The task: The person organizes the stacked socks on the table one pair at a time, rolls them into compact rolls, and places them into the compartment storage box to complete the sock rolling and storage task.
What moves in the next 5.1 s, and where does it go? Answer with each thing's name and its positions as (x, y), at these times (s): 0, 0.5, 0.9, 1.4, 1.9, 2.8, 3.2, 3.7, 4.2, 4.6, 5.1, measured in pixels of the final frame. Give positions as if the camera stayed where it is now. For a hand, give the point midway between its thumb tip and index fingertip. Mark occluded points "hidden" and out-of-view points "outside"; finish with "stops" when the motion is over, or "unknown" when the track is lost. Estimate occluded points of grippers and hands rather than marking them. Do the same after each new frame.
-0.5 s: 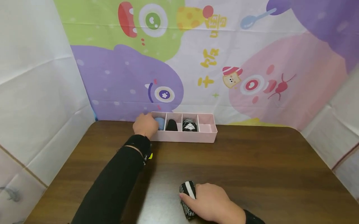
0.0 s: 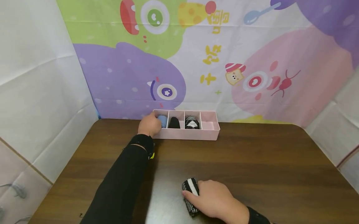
rolled black-and-white striped socks: (191, 196) (192, 197) (203, 158) (209, 116) (208, 119) (206, 123) stops
right hand: (188, 190) (188, 192) (199, 156) (206, 120) (203, 121) (206, 126) (208, 126) (208, 128) (210, 128) (208, 132) (208, 128)

